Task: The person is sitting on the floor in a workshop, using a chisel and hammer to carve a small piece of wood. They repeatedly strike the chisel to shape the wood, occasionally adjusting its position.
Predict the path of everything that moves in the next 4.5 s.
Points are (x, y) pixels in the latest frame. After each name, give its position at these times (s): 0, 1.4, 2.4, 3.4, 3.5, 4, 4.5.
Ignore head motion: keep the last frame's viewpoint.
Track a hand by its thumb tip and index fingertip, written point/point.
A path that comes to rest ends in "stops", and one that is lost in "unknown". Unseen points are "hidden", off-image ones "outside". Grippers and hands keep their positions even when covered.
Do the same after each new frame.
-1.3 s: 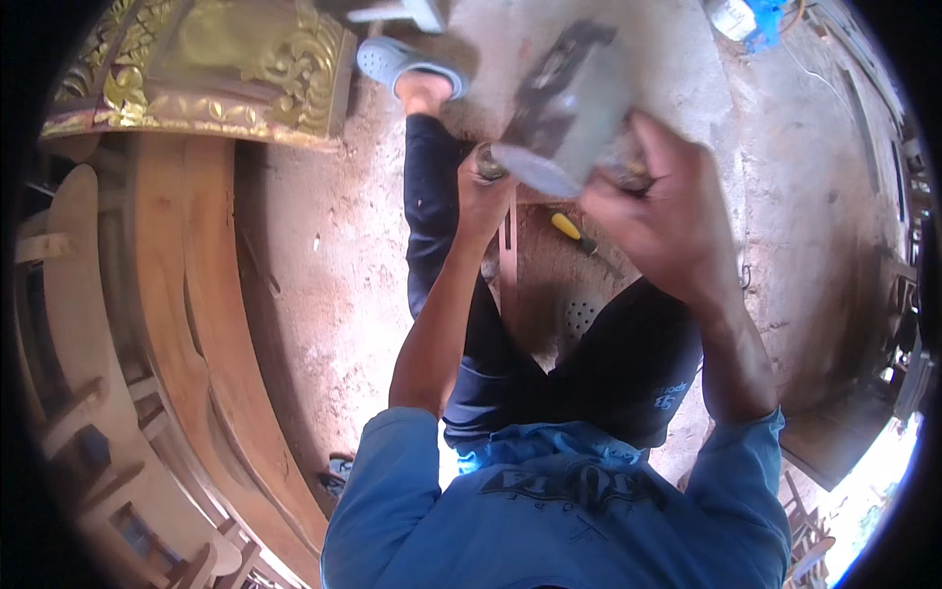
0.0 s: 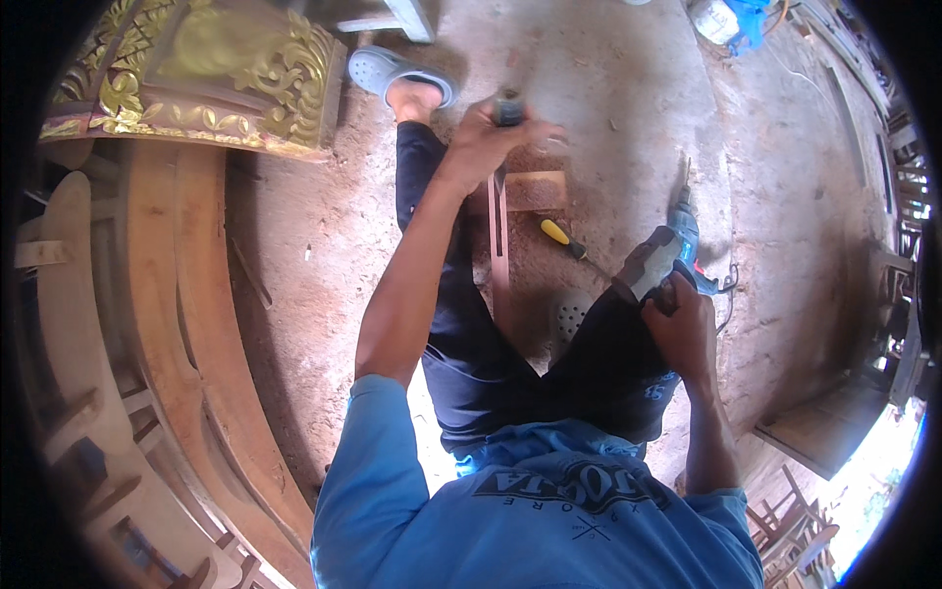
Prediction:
short-handled steel sledge hammer: (649, 265) (504, 141) (590, 197) (630, 203) (547, 189) (640, 174) (516, 204)
wide chisel with worn dark handle: (506, 124) hidden (510, 170) (501, 207) (504, 200) (521, 158) hidden
left hand: (553, 128)/(538, 125) (518, 181)/(517, 147) (533, 179)/(526, 176) (523, 205)/(529, 180) (521, 209)/(530, 190) (550, 167)/(531, 169) (531, 219)/(530, 186)
right hand: (651, 303)/(663, 290) (525, 185)/(542, 156) (593, 251)/(599, 220) (566, 265)/(605, 181) (532, 224)/(553, 169) (621, 237)/(631, 208) (531, 239)/(542, 218)

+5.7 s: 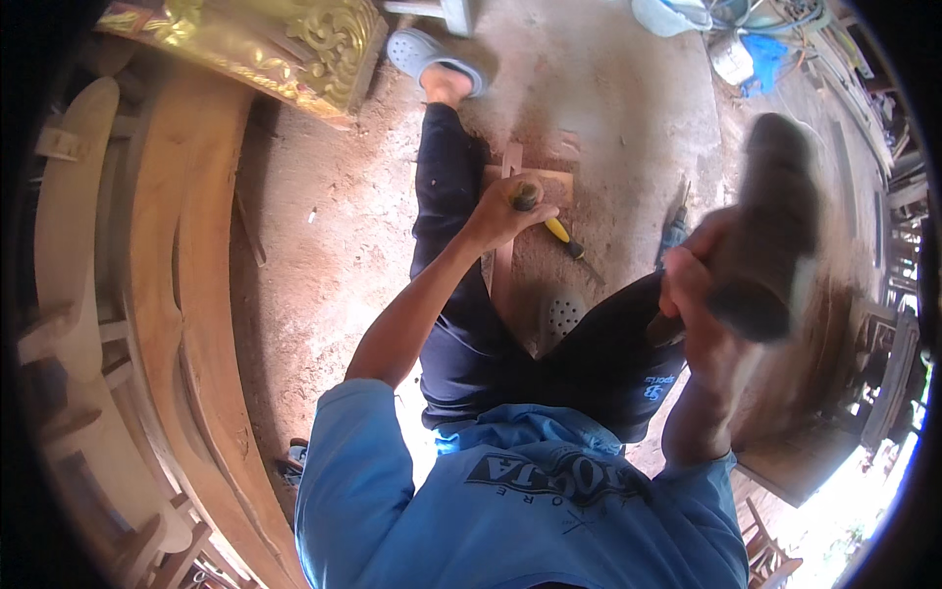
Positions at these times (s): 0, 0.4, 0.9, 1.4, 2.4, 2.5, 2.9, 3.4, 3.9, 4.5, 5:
short-handled steel sledge hammer: (765, 228) (528, 219) (664, 288) (636, 260) stops
wide chisel with worn dark handle: (525, 197) (522, 207) (518, 219) stops
left hand: (551, 211)/(533, 207) (537, 220)/(541, 196) (518, 355)/(512, 350) (495, 337)/(487, 331) (483, 332)/(474, 325) (481, 333)/(471, 326) (479, 332)/(469, 326) (481, 332)/(471, 324) (479, 332)/(468, 324) (482, 335)/(470, 326) (503, 349)/(492, 338)
right hand: (658, 257)/(681, 236) (551, 259)/(564, 234) (649, 326)/(656, 317) (633, 303)/(644, 295) (636, 296)/(645, 291) (634, 297)/(643, 292) (635, 295)/(645, 288) (635, 298)/(645, 290) stops

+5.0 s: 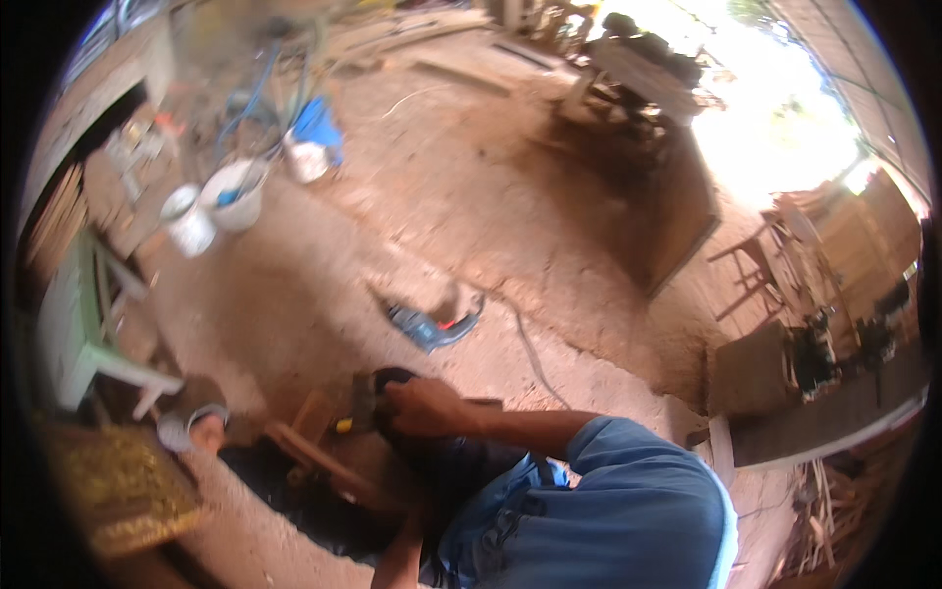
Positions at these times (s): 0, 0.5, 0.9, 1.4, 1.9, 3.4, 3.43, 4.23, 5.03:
short-handled steel sledge hammer: (365, 401) (386, 395) (401, 388) (404, 388) (419, 384) (414, 379) (415, 379) (410, 377) (289, 417)
wide chisel with worn dark handle: (300, 476) (300, 476) (300, 476) (291, 461) (331, 386) (362, 390) stops
narrow chisel with yellow and black handle: (344, 426) (344, 426) (344, 426) (344, 426) (344, 426) (225, 458) (225, 456) (229, 424) (257, 432)
left hand: (441, 503)/(430, 506) (475, 458)/(467, 461) (351, 417)/(366, 430) (298, 436)/(295, 446) (303, 373)/(309, 375) (199, 440)/(202, 437) (197, 436)/(201, 433) (249, 397)/(244, 403) (281, 420)/(275, 417)
right hand: (400, 414)/(401, 403) (411, 410)/(414, 392) (420, 407)/(423, 391) (424, 405)/(425, 390) (433, 402)/(437, 386) (432, 397)/(438, 383) (434, 397)/(439, 383) (428, 397)/(428, 383) (312, 454)/(302, 424)

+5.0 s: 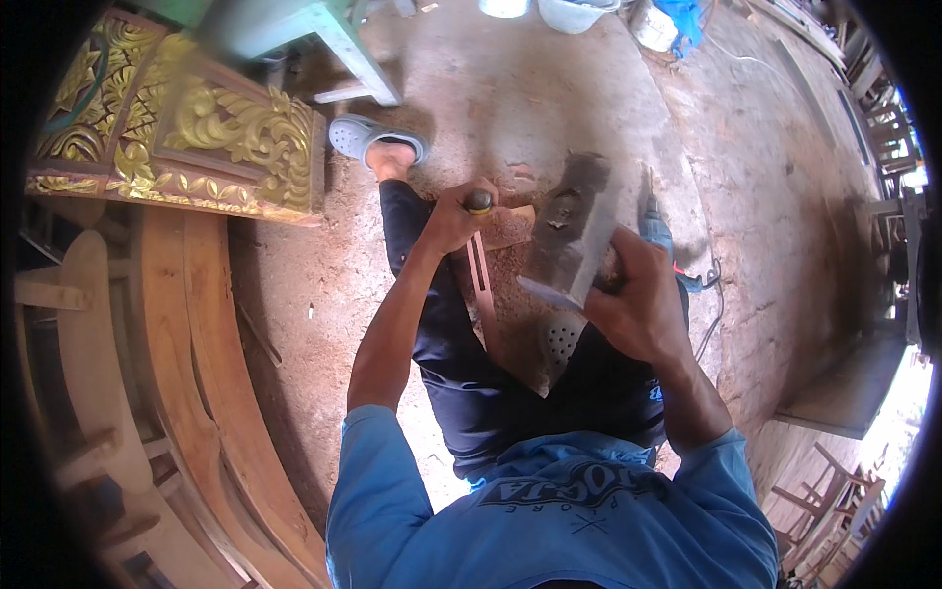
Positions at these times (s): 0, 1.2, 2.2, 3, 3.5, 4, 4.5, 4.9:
short-handled steel sledge hammer: (570, 231) (475, 203) (660, 295) (646, 295) (647, 294) (647, 287) (641, 275) (468, 202)
narrow chisel with yellow and black handle: (478, 203) hidden (453, 188) (444, 151) (459, 170) (414, 171) (426, 194) (431, 207)
left hand: (497, 210)/(494, 203) (482, 203)/(477, 189) (467, 183)/(467, 194) (460, 135)/(450, 150) (467, 130)/(462, 156) (424, 136)/(418, 145) (473, 183)/(460, 185) (475, 197)/(466, 188)
right hand: (558, 288)/(572, 249) (502, 234)/(511, 217) (643, 320)/(653, 311) (638, 320)/(645, 305) (637, 319)/(644, 304) (643, 317)/(649, 306) (630, 309)/(640, 295) (478, 245)/(470, 191)

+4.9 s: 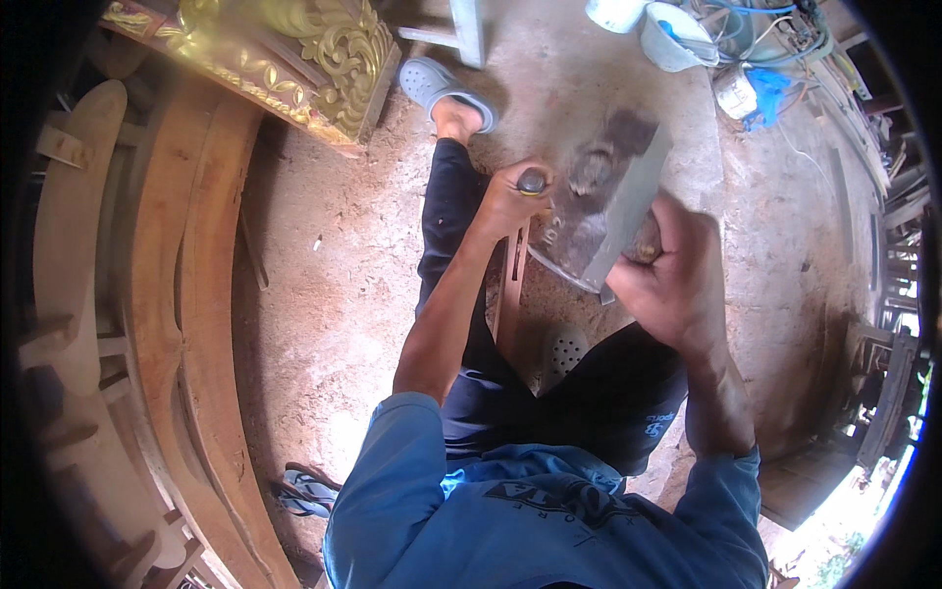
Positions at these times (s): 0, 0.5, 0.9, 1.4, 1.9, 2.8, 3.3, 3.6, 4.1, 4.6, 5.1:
short-handled steel sledge hammer: (601, 199) (536, 181) (533, 184) (710, 329) (671, 331) (671, 328) (684, 327) (691, 330) (669, 297) (622, 219) (530, 178)
narrow chisel with yellow and black handle: (531, 184) (528, 208) (525, 226) (522, 248) (524, 168) (525, 157) (498, 133) (521, 130) (550, 156) (519, 185) hidden
left hand: (552, 189)/(547, 177) (548, 191)/(549, 162) (548, 193)/(549, 170) (552, 233)/(543, 236) (545, 171)/(538, 177) (550, 112)/(541, 133) (512, 82)/(503, 94) (552, 121)/(536, 128) (577, 155)/(563, 155) (555, 188)/(541, 183) (549, 198)/(547, 174)
right hand: (594, 245)/(607, 189) (553, 212)/(563, 189) (553, 207)/(569, 174) (678, 346)/(688, 342) (655, 358)/(664, 347) (656, 355)/(665, 351) (664, 358)/(671, 353) (671, 360)/(677, 355) (652, 333)/(661, 323) (605, 257)/(611, 221) (554, 209)/(563, 181)

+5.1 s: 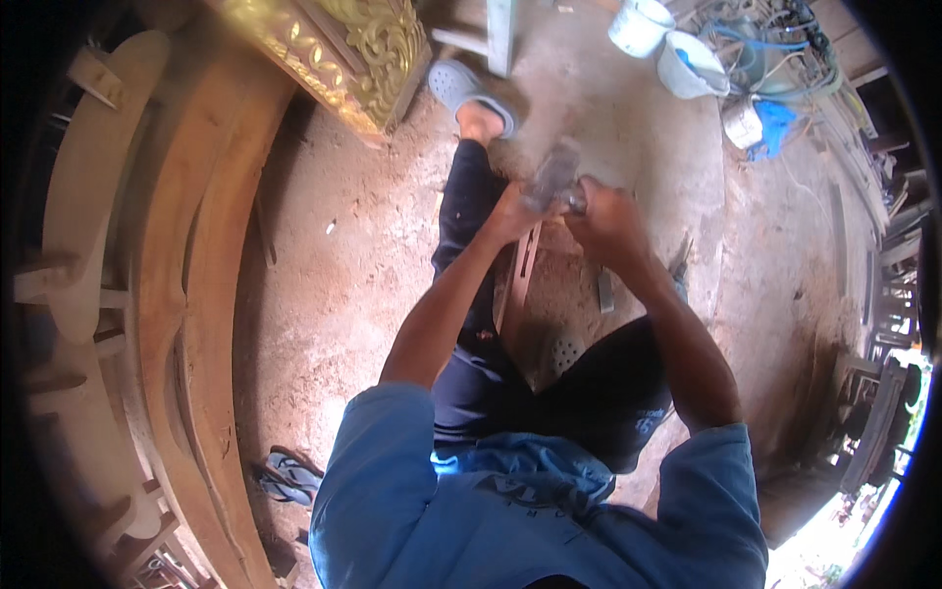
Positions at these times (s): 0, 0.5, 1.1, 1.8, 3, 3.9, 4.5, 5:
short-handled steel sledge hammer: (552, 178) (554, 184) (551, 189) (684, 337) (670, 296) (598, 186) (681, 341) (665, 327)
narrow chisel with yellow and black handle: hidden hidden hidden (544, 224) (555, 165) (548, 196) (544, 217) (546, 185)
left hand: (564, 201)/(564, 179) (566, 202)/(565, 183) (554, 217)/(554, 197) (571, 210)/(561, 214) (582, 166)/(570, 166) (559, 205)/(564, 179) (575, 229)/(559, 225) (547, 140)/(548, 141)
right hand: (571, 208)/(581, 184) (569, 207)/(582, 187) (575, 221)/(586, 205) (661, 358)/(665, 357) (653, 324)/(661, 312) (593, 213)/(611, 189) (667, 360)/(672, 356) (658, 351)/(665, 341)

